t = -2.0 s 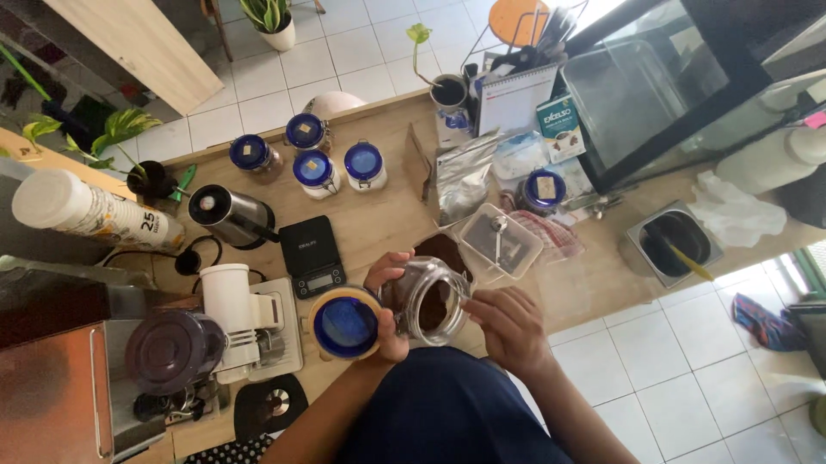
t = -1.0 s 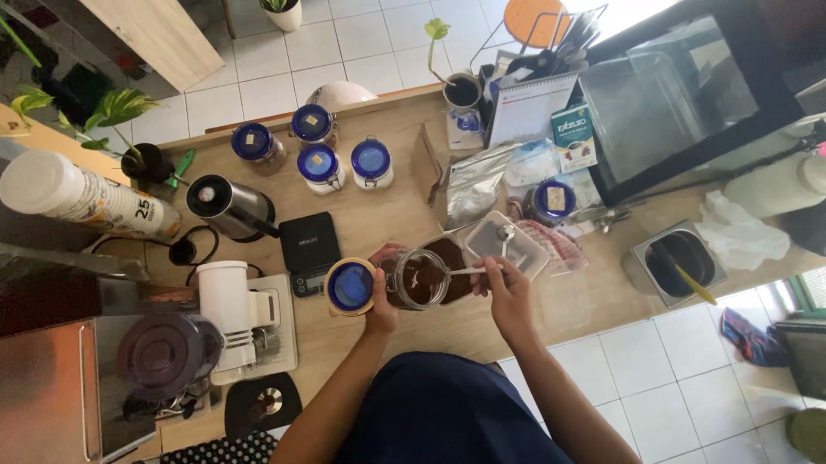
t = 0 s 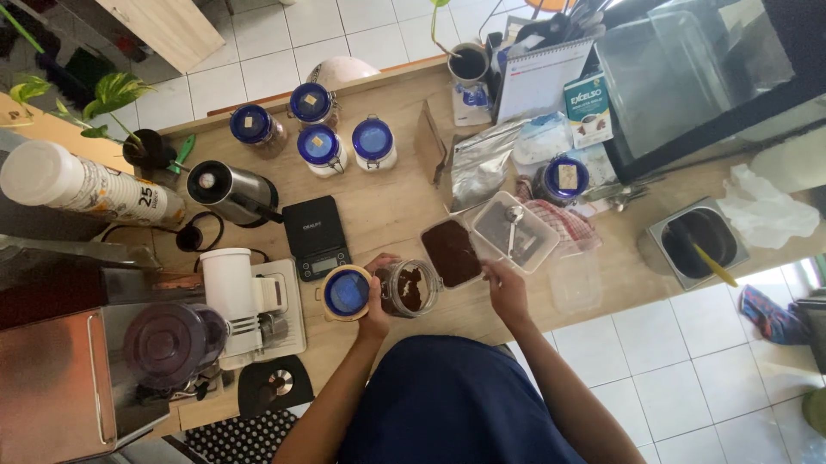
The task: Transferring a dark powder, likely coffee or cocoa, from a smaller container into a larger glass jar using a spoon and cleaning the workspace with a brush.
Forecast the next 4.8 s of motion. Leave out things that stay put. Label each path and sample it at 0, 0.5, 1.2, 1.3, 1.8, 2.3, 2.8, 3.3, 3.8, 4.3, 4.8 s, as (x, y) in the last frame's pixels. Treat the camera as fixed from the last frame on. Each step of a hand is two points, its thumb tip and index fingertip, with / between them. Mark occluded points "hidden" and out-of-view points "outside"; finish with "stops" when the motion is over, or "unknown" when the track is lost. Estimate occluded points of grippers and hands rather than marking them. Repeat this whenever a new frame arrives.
glass jar with open blue hinged lid: (407, 287) (408, 293) (417, 305) (419, 306) (416, 308) (424, 306) (429, 301) (424, 288) (413, 296) (416, 306) (416, 316)
metal spoon: (475, 259) (479, 262) (438, 310) (432, 307) (431, 328) (437, 309) (449, 298) (451, 290) (438, 302) (436, 311) (452, 300)
left hand: (370, 278)/(387, 258) (390, 277)/(388, 251) (387, 288)/(404, 273) (390, 290)/(406, 275) (386, 294)/(404, 278) (398, 292)/(414, 274) (404, 288)/(420, 269) (387, 284)/(407, 252) (370, 298)/(390, 261) (374, 306)/(394, 270) (369, 316)/(394, 276)
right hand: (487, 267)/(479, 261) (493, 278)/(486, 268) (453, 311)/(447, 309) (448, 317)/(436, 309) (439, 338)/(437, 336) (453, 320)/(441, 314) (462, 310)/(450, 302) (478, 305)/(462, 297) (471, 320)/(459, 313) (462, 324)/(449, 319) (470, 318)/(459, 307)

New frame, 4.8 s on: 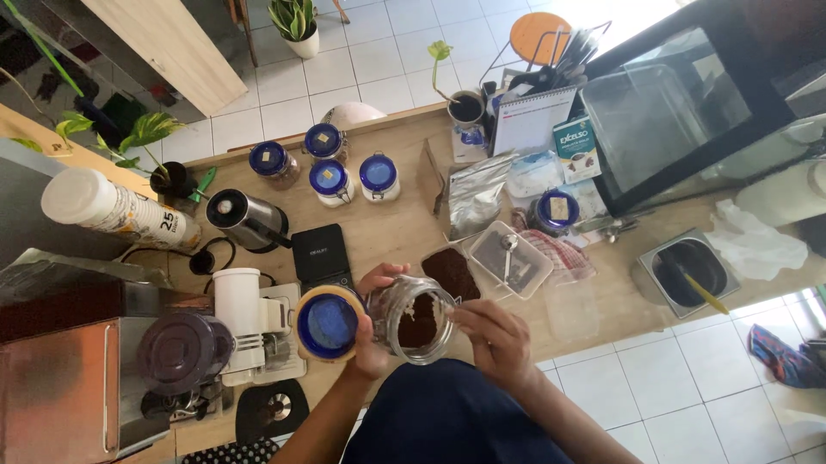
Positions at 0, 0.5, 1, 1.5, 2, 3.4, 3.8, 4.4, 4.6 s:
glass jar with open blue hinged lid: (409, 317) (414, 323) (414, 322) (431, 330) (429, 324) (473, 315) (488, 324) (441, 328) (417, 320)
metal spoon: (444, 307) (447, 309) (437, 330) (437, 342) (471, 331) (493, 304) (503, 310) (472, 308) (463, 299)
left hand: (366, 314)/(390, 281) (373, 320)/(399, 286) (376, 321)/(398, 288) (394, 328)/(414, 294) (383, 308)/(413, 286) (434, 316)/(446, 285) (455, 325)/(459, 297) (411, 323)/(418, 298) (389, 311)/(401, 290)
right hand: (461, 325)/(450, 314) (465, 323)/(454, 312) (460, 332)/(452, 337) (455, 347)/(447, 348) (487, 341)/(479, 335) (514, 283)/(500, 298) (521, 292)/(510, 304) (499, 289)/(485, 301) (498, 279)/(482, 288)

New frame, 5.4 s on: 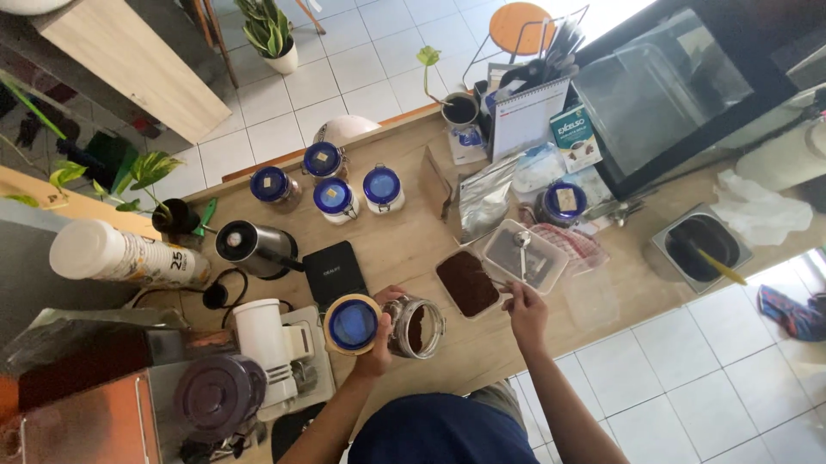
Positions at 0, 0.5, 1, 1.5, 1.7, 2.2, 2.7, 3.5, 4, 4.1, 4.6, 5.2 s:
glass jar with open blue hinged lid: (412, 327) (414, 330) (429, 341) (464, 340) (478, 345) (469, 333) (475, 335) (481, 337) (479, 337) (479, 339) (464, 325) (449, 315)
metal spoon: (496, 282) (488, 281) (517, 279) (506, 334) (491, 343) (503, 352) (486, 356) (489, 350) (493, 351) (501, 341) (490, 327) (481, 309)
left hand: (397, 311)/(404, 294) (397, 317)/(409, 299) (396, 329)/(411, 305) (428, 334)/(444, 299) (440, 335)/(459, 302) (425, 321)/(451, 293) (430, 320)/(457, 294) (438, 333)/(459, 297) (444, 335)/(457, 301) (445, 336)/(457, 302) (433, 331)/(447, 290) (421, 309)/(433, 282)
right hand: (517, 285)/(507, 284) (497, 298)/(491, 288) (553, 303)/(542, 292) (534, 357)/(523, 359) (503, 368)/(496, 359) (512, 367)/(509, 360) (513, 375)/(502, 369) (518, 365)/(510, 360) (513, 360)/(506, 358) (517, 351)/(511, 349) (510, 323)/(497, 326) (504, 295)/(486, 301)

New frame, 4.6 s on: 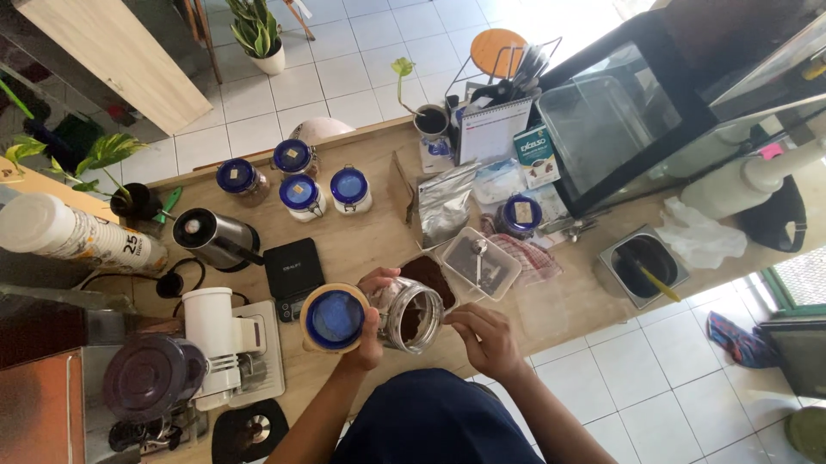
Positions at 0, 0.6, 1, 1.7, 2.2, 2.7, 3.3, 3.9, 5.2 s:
glass jar with open blue hinged lid: (405, 314) (397, 308) (393, 304) (380, 309) (387, 317) (386, 318) (402, 342) (373, 377) (395, 398)
metal spoon: (435, 321) (433, 307) (437, 298) (464, 283) (448, 304) (448, 313) (454, 312) (450, 317) (399, 416)
left hand: (372, 317)/(393, 281) (368, 299)/(384, 276) (367, 295)/(382, 275) (359, 300)/(368, 284) (367, 306)/(378, 290) (365, 308)/(384, 291) (381, 335)/(391, 312) (348, 369)/(361, 342) (363, 393)/(382, 361)
right hand: (454, 318)/(442, 320) (455, 295)/(439, 301) (465, 288)/(448, 292) (490, 277)/(476, 281) (462, 303)/(455, 304) (460, 327)/(453, 322) (466, 334)/(461, 321) (480, 335)/(468, 329) (416, 427)/(406, 424)

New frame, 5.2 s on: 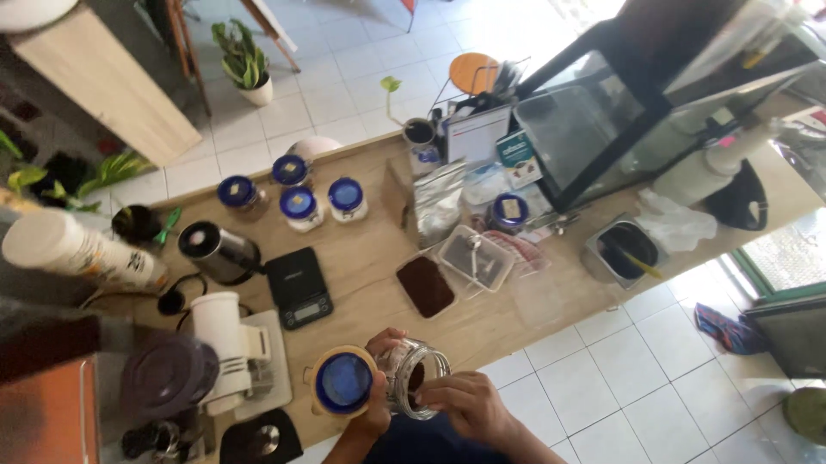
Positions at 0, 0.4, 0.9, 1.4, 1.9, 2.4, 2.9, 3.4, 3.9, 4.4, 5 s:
glass jar with open blue hinged lid: (413, 376) (489, 345) (551, 298) (547, 283) (510, 301) (448, 336) (410, 356) (401, 366) (418, 372) (427, 360) (420, 357)
metal spoon: (417, 394) (499, 357) (553, 305) (547, 302) (515, 313) (477, 321) (455, 331) (472, 302) (458, 292) (447, 310) (456, 308)
left hand: (382, 372)/(397, 343) (462, 341)/(470, 309) (525, 303)/(528, 273) (527, 294)/(518, 264) (484, 309)/(478, 280) (402, 343)/(418, 309) (367, 353)/(386, 324) (361, 362)/(380, 335) (385, 365)/(396, 341) (396, 354)/(408, 334) (390, 347)/(403, 326)
right hand: (433, 404)/(425, 401) (512, 370)/(510, 365) (563, 324)/(558, 316) (567, 304)/(563, 307) (538, 299)/(521, 309) (509, 301)/(491, 313) (495, 313)/(476, 323) (510, 294)/(494, 298) (478, 289)/(468, 291) (460, 323)/(452, 313) (468, 328)/(462, 315)

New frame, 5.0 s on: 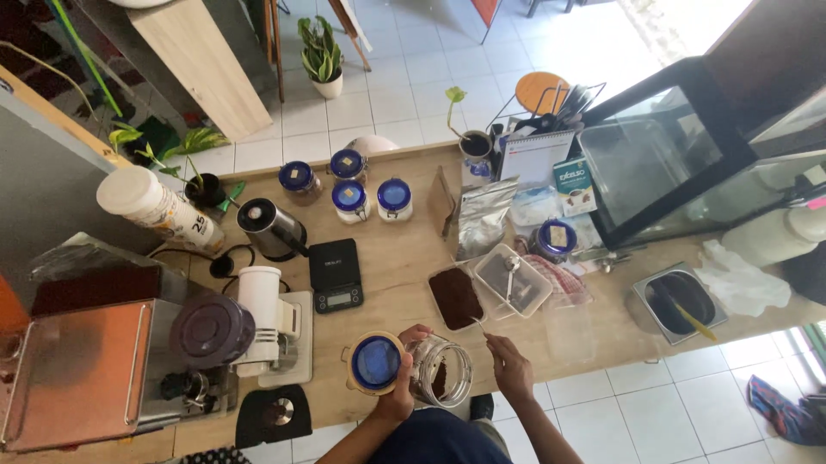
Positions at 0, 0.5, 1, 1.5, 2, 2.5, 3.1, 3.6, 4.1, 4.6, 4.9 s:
glass jar with open blue hinged lid: (438, 370) (418, 378) (421, 386) (418, 391) (400, 373) (389, 366) (388, 365) (386, 351) (392, 351) (386, 336) (380, 328)
metal spoon: (481, 327) (469, 335) (472, 342) (488, 364) (407, 384) (425, 375) (417, 372) (405, 368) (422, 357) (434, 334) (456, 320)
left hand: (409, 355)/(425, 337) (391, 361)/(410, 343) (396, 366)/(415, 349) (393, 374)/(410, 354) (370, 366)/(390, 340) (348, 366)/(377, 333) (349, 375)/(381, 335) (357, 357)/(375, 319) (370, 349)/(381, 320) (361, 329)/(378, 307) (354, 319)/(373, 298)
right hand: (491, 349)/(487, 336) (481, 357)/(478, 344) (491, 367)/(485, 354) (529, 387)/(513, 382) (413, 409)/(408, 395) (438, 400)/(431, 395) (429, 393)/(417, 378) (426, 367)/(413, 374) (437, 346)/(420, 352) (467, 325)/(449, 329) (491, 317)/(475, 317)

